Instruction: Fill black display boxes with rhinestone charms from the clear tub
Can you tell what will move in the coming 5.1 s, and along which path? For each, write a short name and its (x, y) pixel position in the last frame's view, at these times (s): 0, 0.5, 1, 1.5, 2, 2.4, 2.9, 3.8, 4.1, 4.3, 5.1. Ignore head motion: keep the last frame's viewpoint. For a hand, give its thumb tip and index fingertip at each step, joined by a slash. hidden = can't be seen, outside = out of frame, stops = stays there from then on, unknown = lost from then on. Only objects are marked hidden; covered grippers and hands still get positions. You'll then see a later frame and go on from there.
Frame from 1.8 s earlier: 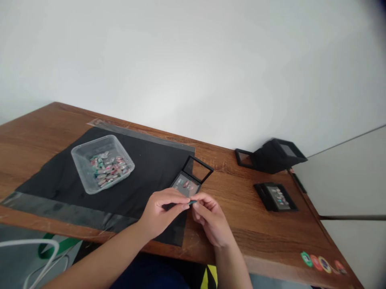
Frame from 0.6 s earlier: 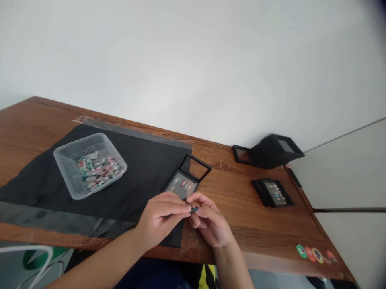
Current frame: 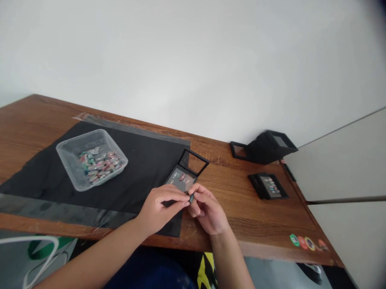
teal rhinestone charm: (191, 199) (191, 195) (189, 195) (188, 193) (186, 190) (183, 190) (186, 202) (184, 207) stops
left hand: (188, 201)/(192, 202) (188, 201)/(193, 202) (187, 198)/(191, 200) (188, 196)/(190, 192) (184, 192)/(188, 186) (181, 190)/(182, 190) (187, 203)/(184, 202) (188, 205)/(187, 203) (188, 207)/(186, 203) (187, 206)/(185, 204) (186, 203)/(187, 202)
right hand: (194, 192)/(191, 194) (193, 191)/(190, 192) (192, 192)/(189, 191) (192, 191)/(190, 191) (191, 190)/(190, 193) (197, 193)/(193, 191) (193, 198)/(186, 199) (187, 209)/(181, 205) (188, 211)/(184, 209) (187, 214)/(182, 205) (187, 213)/(181, 195)

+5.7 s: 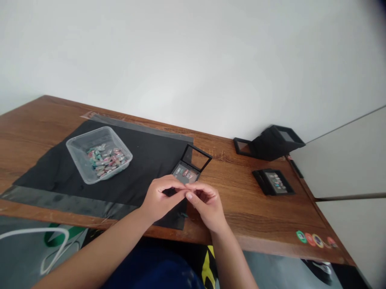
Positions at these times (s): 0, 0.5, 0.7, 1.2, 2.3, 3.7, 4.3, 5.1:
teal rhinestone charm: hidden hidden hidden (189, 191) (185, 174) (187, 173) (186, 177) hidden
left hand: (188, 189)/(188, 191) (195, 219)/(199, 209) (195, 219)/(198, 212) (186, 192)/(187, 190) (182, 175)/(185, 175) (187, 178)/(186, 173) (183, 180)/(186, 177) (182, 181)/(183, 183)
right hand: (187, 193)/(187, 187) (203, 183)/(201, 180) (199, 184)/(197, 181) (200, 183)/(198, 180) (195, 184)/(193, 181) (193, 187)/(192, 182) (188, 187)/(186, 184) (188, 185)/(189, 185)

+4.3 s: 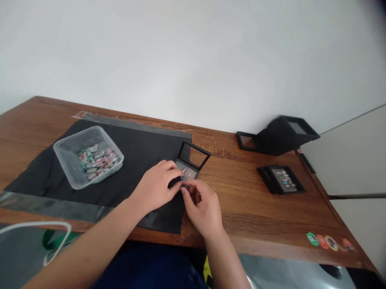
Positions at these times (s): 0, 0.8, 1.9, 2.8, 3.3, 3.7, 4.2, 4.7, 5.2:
teal rhinestone charm: (182, 177) hidden (174, 179) stops
left hand: (179, 181)/(182, 178) (178, 182)/(180, 184) (171, 169)/(177, 171) (168, 168)/(169, 167) (169, 169)/(165, 156) (170, 168)/(170, 157) (170, 166)/(171, 163) stops
right hand: (184, 189)/(182, 185) (184, 186)/(186, 186) (184, 183)/(184, 195) (189, 185)/(187, 183) (183, 187)/(183, 186) (180, 184)/(179, 185) (179, 183)/(178, 187) (183, 184)/(182, 183) (182, 183)/(179, 180)

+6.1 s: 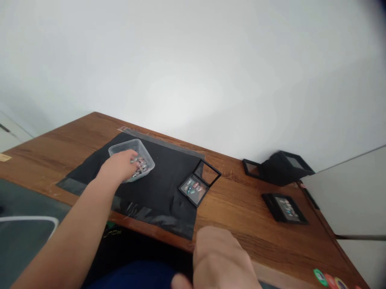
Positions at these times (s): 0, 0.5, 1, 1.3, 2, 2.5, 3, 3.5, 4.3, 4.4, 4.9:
dark and silver rhinestone charm: hidden hidden (153, 158) (201, 196) (195, 190) (194, 195) (196, 190) (199, 193) (198, 195) (198, 195) (194, 194)
left hand: (137, 163)/(136, 157) (141, 172)/(140, 171) (153, 161)/(152, 162) (199, 195)/(198, 194) (196, 193)/(195, 193) (190, 193)/(193, 191) (194, 189)/(194, 185) (198, 190)/(198, 181) (184, 178)/(186, 177) (183, 178)/(185, 177) (185, 181)/(184, 186)

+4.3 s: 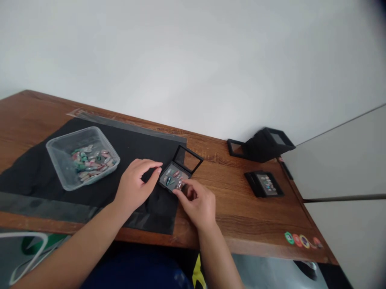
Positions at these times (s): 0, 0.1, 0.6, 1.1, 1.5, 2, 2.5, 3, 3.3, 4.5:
left hand: (160, 169)/(163, 167) (159, 170)/(162, 168) (162, 171)/(162, 176) (162, 174)/(164, 175) (163, 175)/(164, 176) (163, 175)/(163, 175) (163, 177)/(164, 175) (160, 174)/(162, 170) (117, 152)/(119, 146) (83, 143)/(83, 140)
right hand: (176, 190)/(182, 183) (176, 188)/(182, 183) (171, 189)/(179, 184) (174, 187)/(180, 180) (177, 182)/(176, 176) (180, 185)/(181, 175) (180, 184)/(181, 180) (180, 184)/(182, 178) (182, 183)/(185, 176) (191, 182)/(188, 179)

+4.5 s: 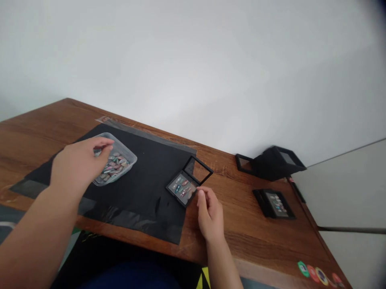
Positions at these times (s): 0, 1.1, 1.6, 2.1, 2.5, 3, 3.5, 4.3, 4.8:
pale pink rhinestone charm: hidden (101, 133) (171, 180) (188, 202) (186, 198) (184, 196) (174, 181) (175, 180) (172, 178)
left hand: (111, 146)/(109, 144) (101, 132)/(97, 128) (166, 177)/(167, 178) (187, 202)/(188, 203) (186, 197)/(185, 198) (180, 195)/(179, 194) (172, 183)/(169, 182) (173, 183)/(171, 183) (170, 181)/(167, 180)
right hand: (200, 192)/(196, 190) (191, 194)/(191, 190) (195, 194)/(193, 191) (190, 204)/(192, 190) (188, 202)/(188, 192) (193, 196)/(190, 193) (189, 196)/(184, 181) (187, 196)/(187, 181) (189, 197)/(192, 182)

